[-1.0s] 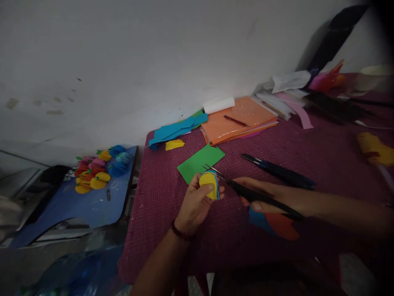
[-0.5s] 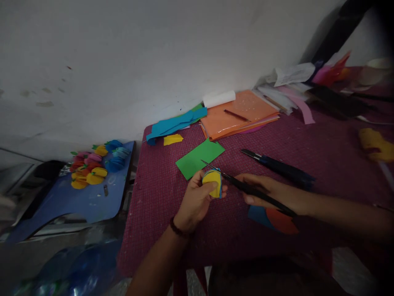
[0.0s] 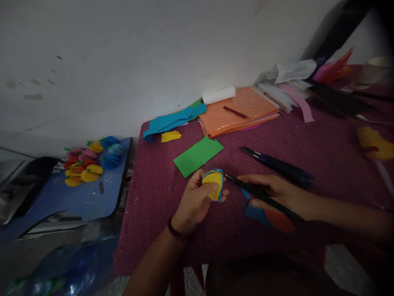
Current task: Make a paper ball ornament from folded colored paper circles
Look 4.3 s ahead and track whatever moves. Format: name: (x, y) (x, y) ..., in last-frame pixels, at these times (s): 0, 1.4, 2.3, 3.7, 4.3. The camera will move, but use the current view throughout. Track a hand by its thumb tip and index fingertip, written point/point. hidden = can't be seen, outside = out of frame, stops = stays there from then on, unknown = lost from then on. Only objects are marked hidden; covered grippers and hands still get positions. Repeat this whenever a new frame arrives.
black-handled scissors: (251, 189) (265, 191) (265, 194) (244, 174) (235, 167)
stack of multicolored paper circles: (213, 184) (222, 190) (231, 198) (220, 186) (227, 184)
left hand: (221, 185)/(207, 181) (232, 197)/(223, 188) (240, 200)/(231, 192) (222, 190)/(222, 188) (229, 191)/(224, 191)
right hand: (244, 204)/(231, 186) (275, 208)/(248, 182) (278, 201)/(250, 182) (257, 180)/(244, 170) (232, 190)/(235, 189)

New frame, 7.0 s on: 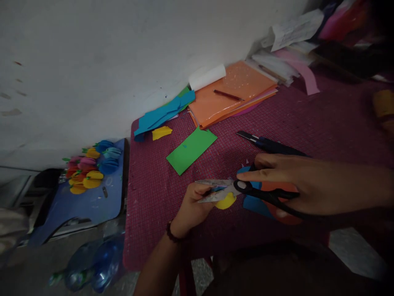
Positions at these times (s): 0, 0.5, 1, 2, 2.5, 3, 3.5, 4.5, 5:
black-handled scissors: (250, 187) (252, 190) (254, 192) (295, 119) (301, 123) stops
stack of multicolored paper circles: (224, 197) (224, 199) (228, 200) (205, 186) (206, 185) (204, 187) (213, 188) (202, 180) (200, 180)
orange paper circles: (282, 200) (282, 200) (282, 200) (282, 200) (289, 210) (285, 222) (241, 185) (225, 152) (216, 166)
left hand: (228, 195)/(230, 191) (228, 196)/(228, 204) (235, 197)/(236, 200) (206, 169)/(212, 174) (189, 163)/(214, 166) (199, 170)/(214, 170) (231, 185)/(226, 182) (221, 177)/(214, 180) (214, 173)/(212, 176)

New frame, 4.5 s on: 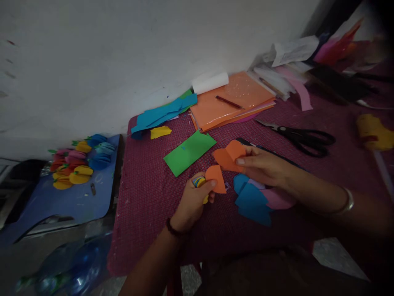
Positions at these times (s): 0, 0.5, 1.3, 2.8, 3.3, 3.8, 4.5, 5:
stack of multicolored paper circles: (200, 183) (197, 183) (202, 187) (212, 196) (214, 196) (204, 185) (218, 173) (219, 172)
orange paper circles: (229, 158) (218, 171) (227, 164) (213, 199) (208, 197) (201, 189) (220, 179) (221, 177)
left hand: (219, 181)/(211, 184) (212, 177)/(209, 180) (182, 166)/(209, 176) (200, 169)/(231, 190) (202, 169)/(227, 188) (206, 174)/(214, 169) (217, 182)/(213, 169) (220, 181)/(214, 172)
right hand: (233, 165)/(229, 158) (222, 169)/(223, 160) (226, 166)/(223, 164) (221, 189)/(210, 198) (224, 188)/(206, 189) (219, 176)/(219, 174) stops

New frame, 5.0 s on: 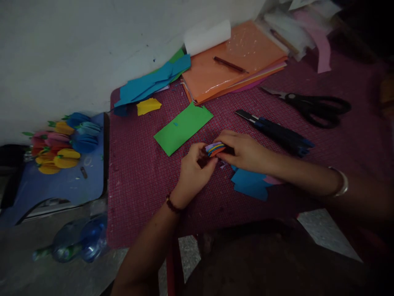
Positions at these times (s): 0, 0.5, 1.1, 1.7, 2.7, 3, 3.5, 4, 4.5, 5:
black-handled scissors: (305, 103) (305, 103) (305, 103) (305, 103) (278, 130) (267, 141) (245, 154) stops
stack of multicolored paper circles: (215, 149) (214, 152) (214, 151) (203, 150) (195, 154) (200, 156) (206, 161) (207, 161) (210, 163) (212, 164)
orange paper circles: (217, 152) (217, 154) (216, 153) (210, 153) (197, 155) (202, 157) (208, 163) (209, 163) (210, 165) (213, 166)
left hand: (216, 159)/(210, 149) (217, 160)/(211, 163) (216, 158)/(214, 157) (202, 152)/(203, 154) (197, 151)/(193, 150) (202, 154)/(199, 153) (209, 159)/(206, 154) (211, 157)/(207, 156) (214, 159)/(211, 152) (215, 159)/(210, 155)
right hand: (217, 154)/(216, 152) (219, 154)/(216, 155) (218, 150)/(219, 154) (264, 118)/(259, 111) unknown

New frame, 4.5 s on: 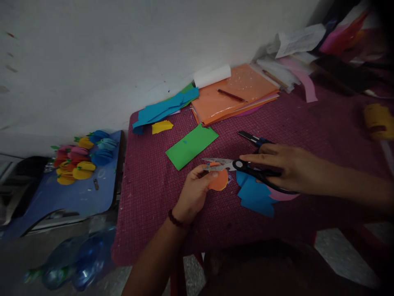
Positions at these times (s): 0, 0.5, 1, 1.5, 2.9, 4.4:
black-handled scissors: (249, 169) (250, 168) (253, 170) hidden (298, 132) (298, 132)
stack of multicolored paper circles: (217, 177) (219, 178) (220, 180) (220, 181) (208, 181) (208, 178)
orange paper circles: (218, 178) (220, 180) (220, 181) (222, 181) (211, 184) (211, 184)
pink paper circles: (283, 194) (283, 194) (283, 194) (283, 194) (290, 188) (222, 177)
left hand: (221, 173)/(218, 167) (222, 173)/(218, 170) (224, 175)/(220, 170) (225, 176)/(219, 176) stops

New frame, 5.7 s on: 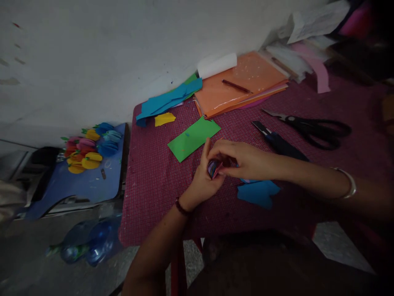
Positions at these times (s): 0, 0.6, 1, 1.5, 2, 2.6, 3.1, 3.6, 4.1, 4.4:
stack of multicolored paper circles: (214, 169) (218, 160) (218, 158) (219, 155) (217, 149) (216, 155) stops
pink paper circles: (217, 171) (217, 164) (219, 162) (219, 156) (218, 151) (218, 158) stops
left hand: (230, 174)/(213, 141) (221, 166)/(220, 158) (219, 167)/(217, 159) (205, 163)/(203, 153) (214, 163)/(209, 154) (215, 163)/(214, 158) (214, 163)/(212, 152) (217, 161)/(216, 155) (216, 161)/(217, 158) (214, 159)/(215, 158)
right hand: (220, 170)/(209, 167) (223, 160)/(221, 160) (222, 162)/(216, 158) (220, 155)/(220, 153) (220, 153)/(219, 151) (218, 159)/(219, 158) (218, 159)/(218, 157) (220, 160)/(213, 152) stops

